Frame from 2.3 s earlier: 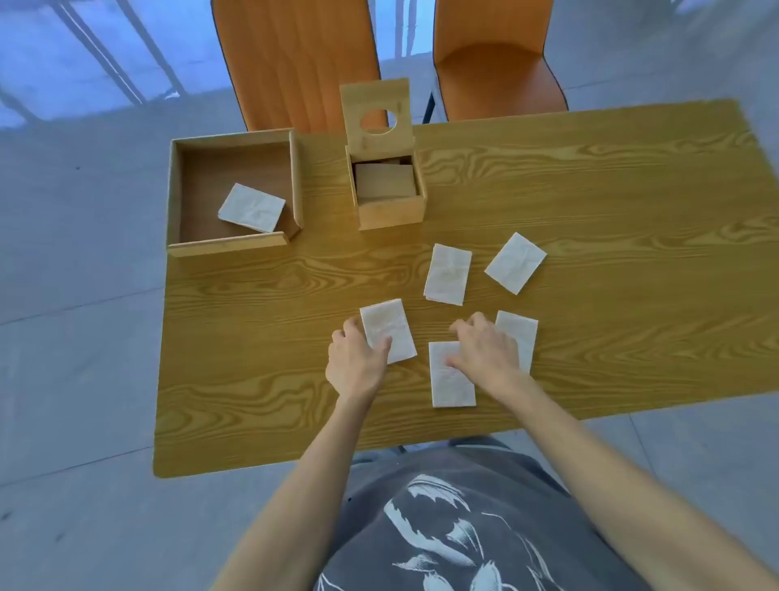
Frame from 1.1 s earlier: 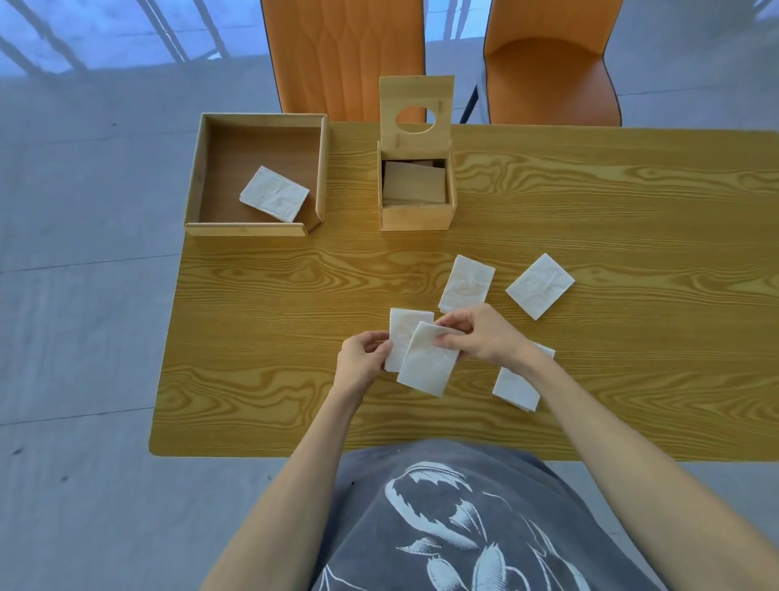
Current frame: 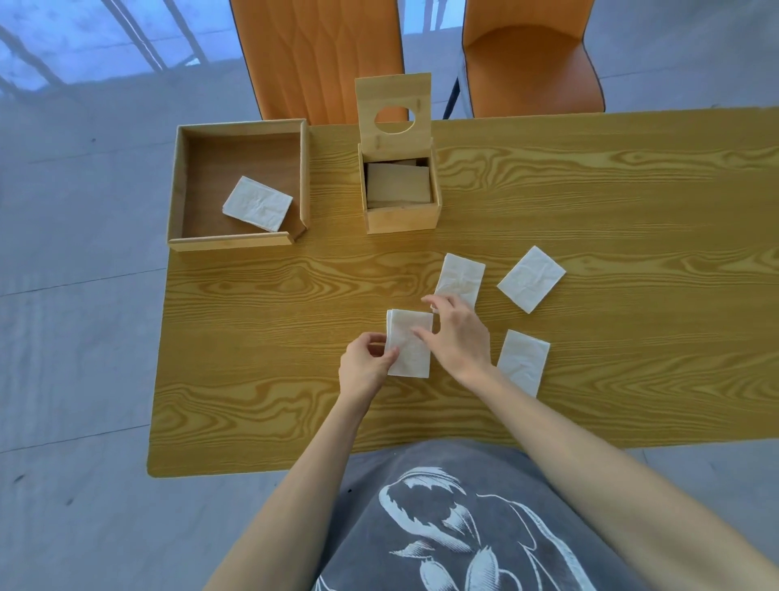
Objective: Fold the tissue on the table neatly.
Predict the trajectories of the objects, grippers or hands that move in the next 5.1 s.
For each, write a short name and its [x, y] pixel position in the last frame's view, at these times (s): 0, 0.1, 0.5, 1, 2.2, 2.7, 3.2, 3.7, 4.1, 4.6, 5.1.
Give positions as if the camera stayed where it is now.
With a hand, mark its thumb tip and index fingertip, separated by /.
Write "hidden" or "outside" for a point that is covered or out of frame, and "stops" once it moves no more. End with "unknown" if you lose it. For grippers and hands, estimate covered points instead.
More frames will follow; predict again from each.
white folded tissue: [408, 342] [408, 344] [417, 351] [421, 359] [402, 337] [396, 320] [393, 329] [385, 349] [397, 339] [429, 324] [438, 307]
white folded tissue: [410, 344] [409, 344] [418, 351] [423, 359] hidden hidden hidden hidden hidden hidden hidden
white folded tissue: [522, 363] [522, 363] [520, 368] [503, 364] [404, 337] [396, 318] [392, 329] hidden hidden hidden hidden
white folded tissue: [459, 281] [459, 281] [459, 281] [459, 281] [459, 281] [455, 284] [452, 287] [411, 329] [398, 337] [429, 323] [437, 309]
left hand: [396, 346]/[387, 339] [395, 349]/[388, 340] [407, 356]/[396, 338] [409, 361]/[397, 345] [393, 338]/[380, 329] [382, 317]/[373, 311] [378, 328]/[368, 320] [371, 341]/[371, 335] [381, 329]/[384, 333] [416, 318]/[408, 314] [424, 297]/[418, 298]
right hand: [414, 327]/[426, 301] [441, 324]/[454, 306] [520, 357]/[561, 359] [508, 354]/[522, 348] [452, 304]/[467, 304] [456, 287]/[479, 288] [462, 296]/[465, 296] [424, 336]/[424, 332] [408, 338]/[412, 345] [489, 298]/[491, 307] [534, 276]/[553, 291]

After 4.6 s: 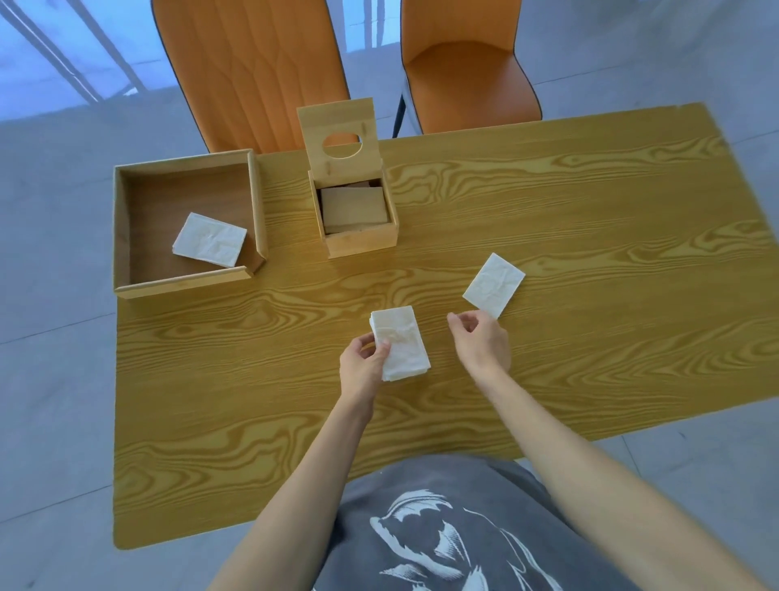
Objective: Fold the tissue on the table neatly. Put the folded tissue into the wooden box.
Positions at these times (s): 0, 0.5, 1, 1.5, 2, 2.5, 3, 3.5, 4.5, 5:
white folded tissue: [400, 344] [408, 326] [402, 332] [389, 359] [390, 367] [389, 341] [389, 349] [384, 341] [355, 203] [356, 205]
white folded tissue: [400, 342] [407, 326] [401, 332] hidden hidden hidden hidden hidden hidden hidden
white folded tissue: [494, 285] [494, 284] [488, 290] [424, 331] [392, 366] hidden hidden hidden hidden hidden
left hand: [387, 340]/[379, 336] [392, 318]/[386, 319] [384, 330]/[378, 329] [373, 354]/[371, 351] [383, 367]/[375, 361] [382, 356]/[382, 341] [366, 369]/[366, 347] [365, 362]/[366, 336] [325, 195]/[320, 195] [327, 195]/[318, 198]
right hand: [455, 311]/[459, 319] [496, 284]/[516, 296] [495, 302]/[500, 305] [438, 341]/[438, 336] [405, 368]/[407, 365] [399, 360]/[403, 346] [403, 356]/[403, 343] [404, 347]/[402, 328] [381, 192]/[385, 186] [377, 181]/[386, 173]

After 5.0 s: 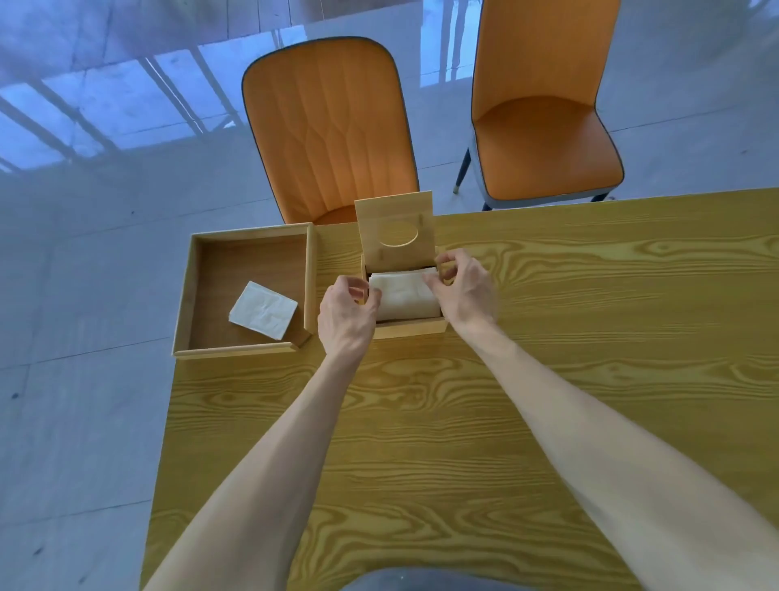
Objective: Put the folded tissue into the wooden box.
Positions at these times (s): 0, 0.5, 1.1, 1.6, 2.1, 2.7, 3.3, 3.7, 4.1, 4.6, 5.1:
white folded tissue: [263, 311] [263, 311] [263, 311] [253, 310] [250, 312] [228, 320] [225, 318] [278, 313] [365, 303] [391, 294] [389, 294]
left hand: [375, 286]/[367, 286] [346, 296]/[344, 298] [228, 308]/[230, 307] [234, 299]/[220, 279] [243, 304]/[246, 298] [228, 333]/[231, 312] [227, 317]/[228, 307] [280, 303]/[280, 291] [352, 287]/[352, 282] [370, 278]/[365, 274] [372, 284]/[364, 246]
right hand: [428, 272]/[439, 263] [421, 275]/[423, 270] [282, 309]/[285, 315] [257, 323]/[263, 324] [266, 321]/[270, 310] [262, 323]/[260, 308] [272, 311]/[275, 300] [328, 301]/[340, 291] [416, 284]/[421, 281] [430, 278]/[437, 273] [433, 281]/[439, 228]

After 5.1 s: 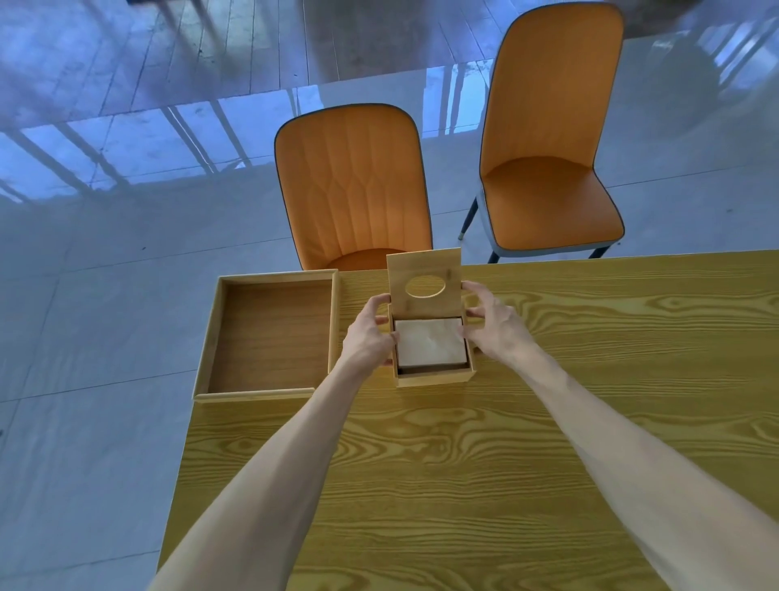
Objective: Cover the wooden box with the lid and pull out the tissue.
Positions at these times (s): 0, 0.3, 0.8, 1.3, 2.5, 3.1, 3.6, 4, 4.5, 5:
wooden lid with oval hole: [426, 284] [430, 309] [431, 326] [430, 335] [428, 339] stops
left hand: [400, 332]/[392, 294] [387, 323]/[398, 308] [402, 323]/[395, 319] [403, 340]/[392, 331] [406, 349]/[387, 327] [415, 352]/[386, 325] stops
right hand: [459, 330]/[465, 280] [467, 321]/[456, 304] [461, 323]/[462, 313] [459, 335]/[468, 322] [455, 339]/[467, 316] [425, 333]/[425, 327] [444, 349]/[435, 344] [433, 329]/[435, 329] [428, 337]/[430, 331] [436, 330]/[439, 326]

